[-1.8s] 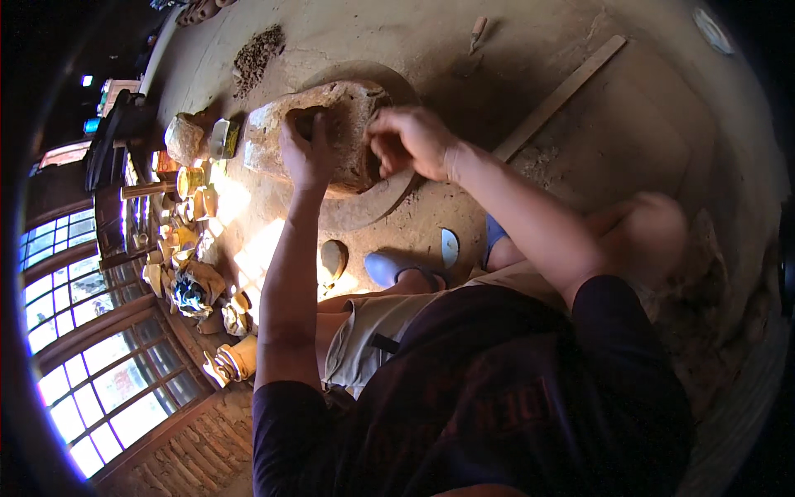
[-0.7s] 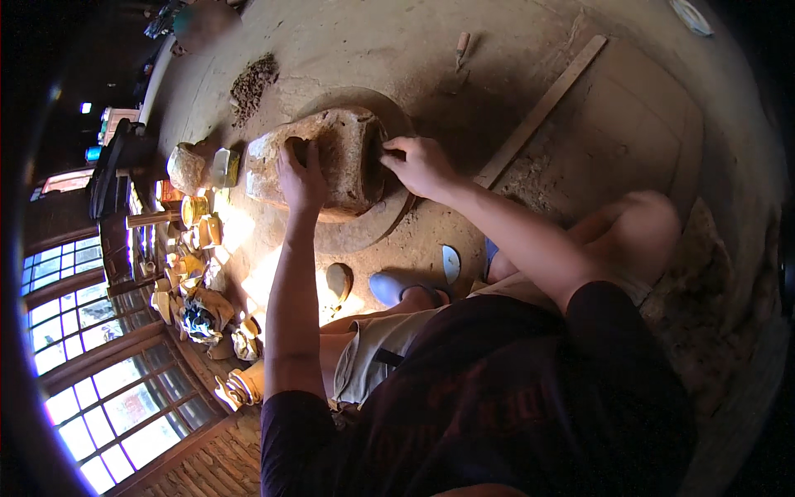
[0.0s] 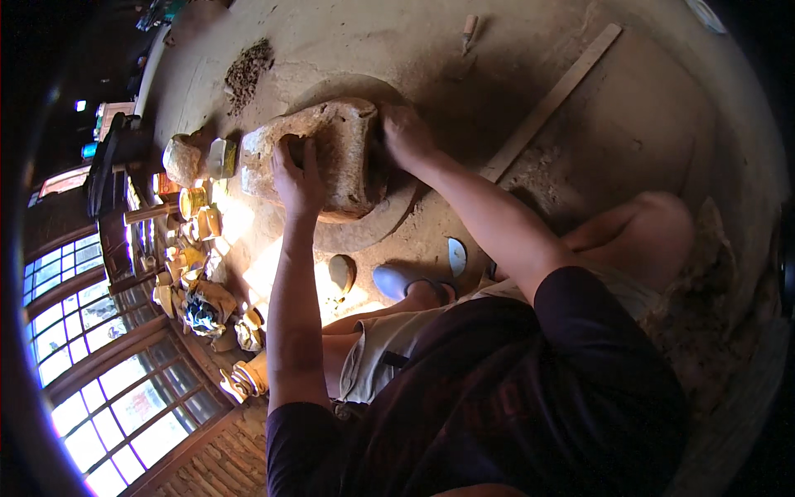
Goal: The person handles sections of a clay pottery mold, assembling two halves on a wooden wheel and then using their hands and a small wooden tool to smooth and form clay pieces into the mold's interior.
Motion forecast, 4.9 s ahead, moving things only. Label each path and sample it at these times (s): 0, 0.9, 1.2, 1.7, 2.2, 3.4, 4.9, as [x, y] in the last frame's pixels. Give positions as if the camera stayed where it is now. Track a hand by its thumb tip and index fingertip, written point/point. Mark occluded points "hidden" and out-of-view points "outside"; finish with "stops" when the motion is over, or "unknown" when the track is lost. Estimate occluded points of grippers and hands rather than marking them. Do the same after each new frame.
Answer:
clay-stained plaster mold: [313, 158] [315, 161] [311, 163] [314, 161] [314, 162] [315, 166] [296, 178]
lump of brown clay: [293, 148] [294, 148] [292, 148] [296, 145] [297, 145] [300, 149] [398, 222]
left hand: [311, 143]/[300, 139] [309, 149]/[298, 139] [309, 148]/[297, 137] [313, 143]/[299, 135] [313, 141]/[300, 134] [312, 145]/[299, 138] [397, 197]/[415, 212]
right hand: [388, 125]/[381, 105] [387, 151]/[392, 167] [373, 160]/[385, 162] [407, 141]/[407, 136] [407, 170]/[409, 157] [373, 217]/[371, 218] [424, 228]/[424, 200]

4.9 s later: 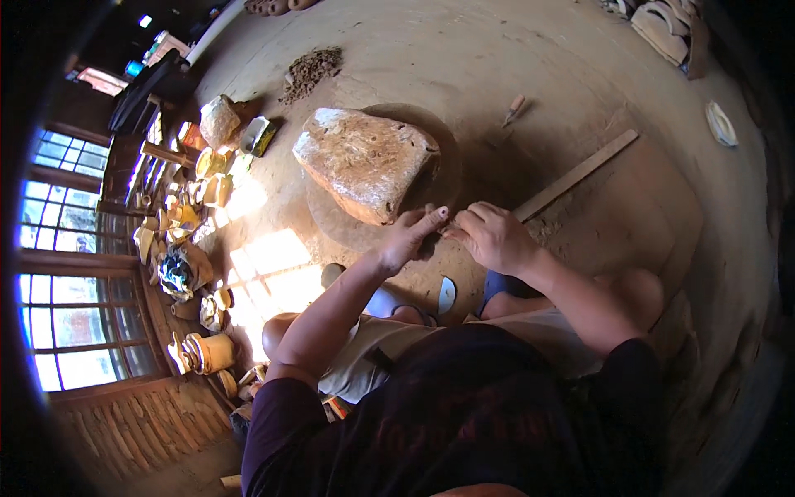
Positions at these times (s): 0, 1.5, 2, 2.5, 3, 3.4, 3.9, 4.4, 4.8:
lump of brown clay: [434, 229] [369, 135] [371, 135] [368, 136] [368, 136] [364, 137] [363, 143] [359, 147] [368, 150]
left hand: [441, 208]/[447, 227] [388, 137]/[363, 137] [388, 133]/[363, 133] [387, 137]/[362, 135] [387, 135]/[361, 136] [380, 141]/[361, 139] [379, 145]/[361, 141] [378, 147]/[357, 141] [385, 150]/[370, 145]
right hand: [453, 240]/[460, 218] [425, 162]/[425, 155] [428, 184]/[423, 170] [441, 158]/[440, 157] [423, 191]/[423, 182] [433, 181]/[440, 196] [416, 204]/[405, 195] [415, 232]/[402, 208] [433, 188]/[438, 170]

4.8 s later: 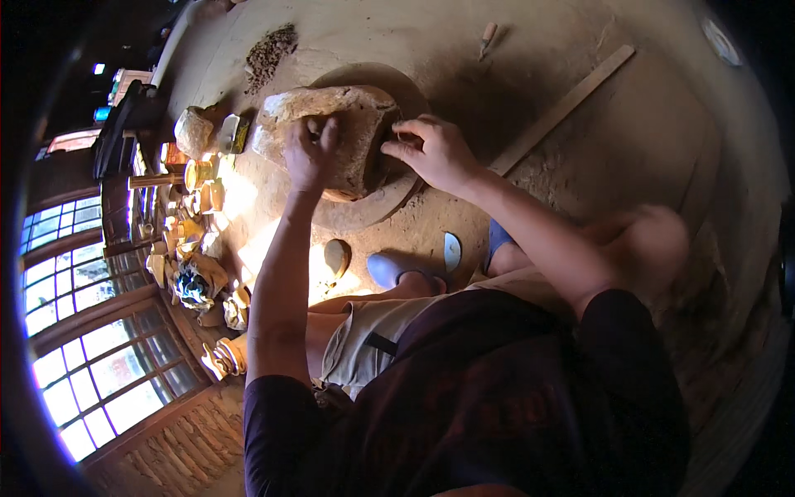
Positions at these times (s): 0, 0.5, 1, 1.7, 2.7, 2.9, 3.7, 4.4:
clay-stained plaster mold: [327, 138] [311, 143] [311, 143] [330, 141] [329, 136] [328, 139] [328, 141] [331, 135]
lump of brown clay: [316, 128] [362, 128] [363, 132] [309, 126] [309, 128] [308, 128] [318, 124] [320, 113]
left hand: [332, 123]/[318, 122] [364, 118]/[369, 128] [361, 116]/[379, 129] [323, 118]/[313, 125] [324, 119]/[314, 118] [323, 119]/[311, 119] [350, 121]/[309, 120] [343, 106]/[305, 114]
right hand: [393, 151]/[396, 128] [386, 151]/[393, 130] [390, 143]/[395, 127] [374, 190]/[375, 177] [391, 176]/[387, 175] [395, 200]/[388, 191] [392, 201]/[390, 183] [414, 143]/[420, 145]

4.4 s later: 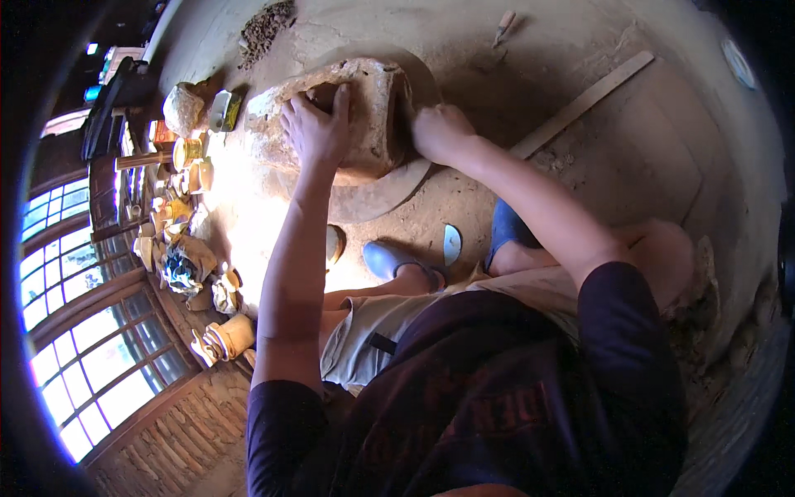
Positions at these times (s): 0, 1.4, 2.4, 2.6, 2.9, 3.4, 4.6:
lump of brown clay: [322, 97] [395, 160] hidden hidden hidden hidden hidden
left hand: [348, 90]/[304, 97] [401, 149]/[400, 164] [327, 100]/[305, 99] stops
right hand: [423, 133]/[428, 136] [417, 179]/[415, 159] [403, 99]/[404, 83] [410, 102]/[406, 85] [404, 97]/[408, 91] [404, 108]/[419, 97] [406, 126]/[412, 121]

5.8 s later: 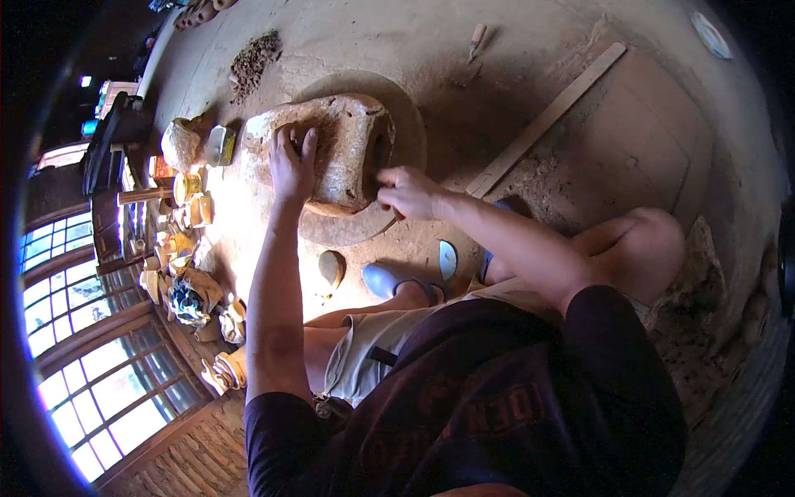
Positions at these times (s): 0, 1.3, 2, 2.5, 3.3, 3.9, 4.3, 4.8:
right hand: [379, 195]/[374, 189] [407, 156]/[410, 158] [397, 126]/[388, 147] [397, 173]/[397, 169] [380, 170]/[391, 178] [401, 157]/[408, 155] [392, 184]/[402, 184] [391, 130]/[389, 138]

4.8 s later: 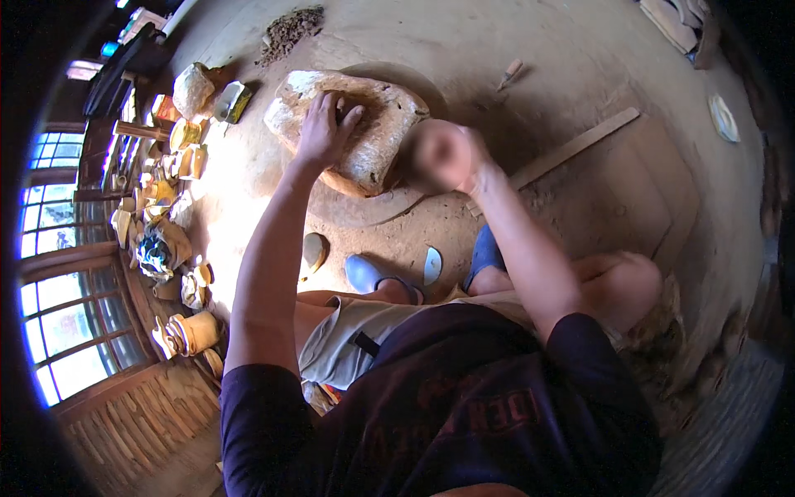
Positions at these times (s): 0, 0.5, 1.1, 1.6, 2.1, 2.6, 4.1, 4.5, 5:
clay-stained plaster mold: [349, 129] [337, 144] [322, 122] [332, 122] [325, 131] [338, 129] stops
small piece of fresh clay: hidden hidden hidden [677, 411] [684, 400] hidden [502, 221] [509, 220] [529, 234]
left hand: [360, 109]/[342, 99] [420, 118]/[395, 61] [296, 106]/[303, 105] [298, 104]/[312, 103] [278, 124]/[285, 121] [485, 87]/[491, 70] [499, 224]/[482, 230] [495, 221]/[487, 218] [540, 266]/[557, 216]
right hand: [430, 126]/[427, 132] [457, 145]/[441, 158] [695, 337]/[690, 328] [670, 407]/[678, 420] [687, 387]/[683, 396] [675, 271]/[688, 255] [495, 241]/[500, 217] [503, 233]/[507, 218] [549, 238]/[541, 223]

